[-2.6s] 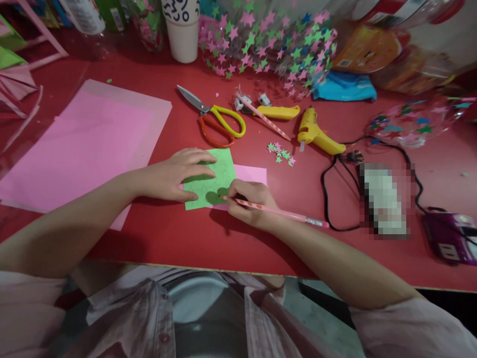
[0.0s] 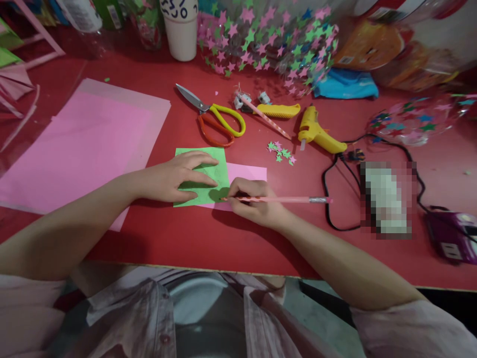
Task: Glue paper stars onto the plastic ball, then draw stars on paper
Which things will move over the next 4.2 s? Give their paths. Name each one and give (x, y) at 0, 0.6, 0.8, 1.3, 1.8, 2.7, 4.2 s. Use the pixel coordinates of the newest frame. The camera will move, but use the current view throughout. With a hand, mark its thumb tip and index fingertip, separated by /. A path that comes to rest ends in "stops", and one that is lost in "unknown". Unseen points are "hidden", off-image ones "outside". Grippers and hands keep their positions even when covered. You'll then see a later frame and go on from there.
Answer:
pink pencil with eraser: (277, 200) (278, 198) (280, 198) (285, 196) (280, 200) (280, 206) (278, 211)

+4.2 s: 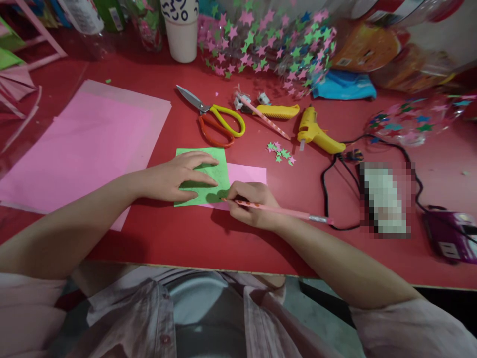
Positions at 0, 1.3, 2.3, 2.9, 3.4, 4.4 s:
pink pencil with eraser: (277, 211) (253, 183) (321, 152) (275, 187) (259, 181) (253, 195)
green paper square: (202, 177) (199, 181) (207, 179) (206, 171) (214, 171) (215, 170)
small pink paper sheet: (241, 181) (241, 185) (257, 113) (251, 191) (242, 192) (245, 189)
left hand: (196, 191)/(215, 187) (183, 165)/(190, 152) (194, 178)/(206, 155) (208, 181)/(213, 162) (215, 188)/(220, 162) (209, 168)/(219, 153)
right hand: (230, 200)/(233, 205) (238, 189)/(245, 167) (303, 122)/(315, 117) (268, 169)/(262, 168) (256, 169)/(252, 168) (241, 179)/(240, 179)

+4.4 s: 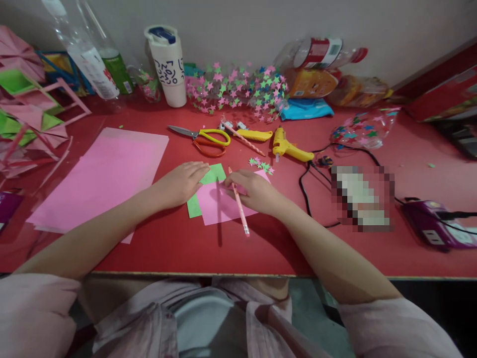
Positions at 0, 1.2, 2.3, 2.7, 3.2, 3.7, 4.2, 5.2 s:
pink pencil with eraser: (238, 202) (238, 186) (239, 185) (243, 184) (244, 185) (237, 189) (235, 191) (245, 190)
left hand: (201, 184)/(208, 171) (207, 219)/(209, 205) stops
right hand: (226, 190)/(227, 190) (210, 191)/(212, 192) (209, 186)/(215, 188) (213, 190)/(217, 190) (213, 190)/(217, 191) (205, 191)/(210, 192) (205, 192)/(209, 193) (213, 188)/(217, 189)

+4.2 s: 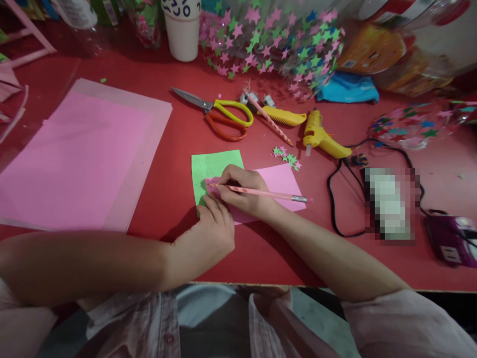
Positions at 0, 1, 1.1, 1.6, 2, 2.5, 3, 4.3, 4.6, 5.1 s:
pink pencil with eraser: (260, 192) (274, 191) (271, 193) (266, 198) (265, 195) (281, 183) (279, 187) (280, 183) (284, 184) (276, 185)
right hand: (219, 187)/(225, 189) (229, 183)/(235, 186) (227, 185)/(234, 187) (222, 192)/(228, 195) (221, 190)/(229, 193) (231, 185)/(237, 180) (229, 186)/(235, 187) (230, 179)/(237, 182) (239, 183)/(241, 184) (232, 186)/(238, 189)

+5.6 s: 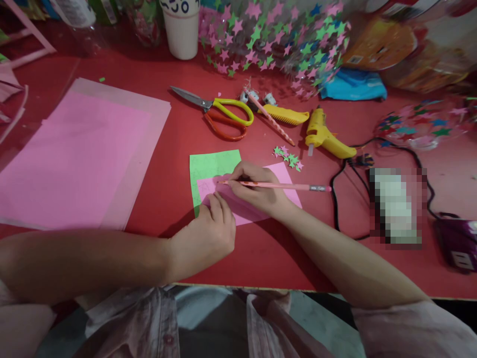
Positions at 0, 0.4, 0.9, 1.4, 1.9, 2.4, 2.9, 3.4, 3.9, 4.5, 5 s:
pink pencil with eraser: (274, 185) (274, 184) (284, 184) (284, 185) (272, 192) (271, 194) (280, 194) (277, 199) (273, 203) (283, 180) (279, 182)
small pink paper sheet: (248, 195) (248, 196) (248, 196) (248, 196) (248, 196) (248, 195) (248, 194) (249, 195) (249, 195) (238, 191) (238, 194)
right hand: (228, 182)/(237, 185) (227, 177)/(236, 182) (237, 184)/(245, 186) (236, 185)/(245, 187) (227, 187)/(232, 190) (228, 187)/(232, 189) (234, 182)/(240, 187) (232, 187)/(239, 192) (228, 192)/(233, 197) (232, 178)/(238, 178) (232, 183)/(236, 183)

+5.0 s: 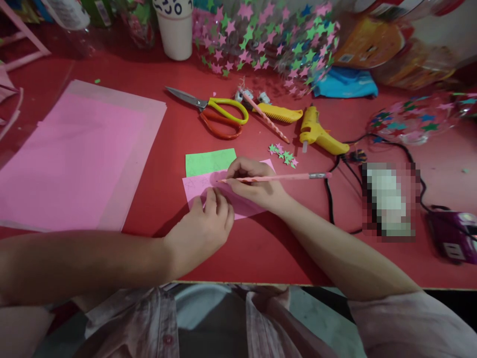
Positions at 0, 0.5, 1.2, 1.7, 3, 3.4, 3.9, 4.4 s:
pink pencil with eraser: (274, 178) (270, 177) (271, 175) (276, 176) (265, 186) (272, 188) (277, 184) (272, 193)
right hand: (228, 180)/(232, 181) (227, 179)/(233, 182) (224, 171)/(233, 176) (229, 175)/(236, 178) (221, 180)/(229, 182) (229, 177)/(234, 181) (231, 176)/(238, 179) (224, 184)/(232, 186)

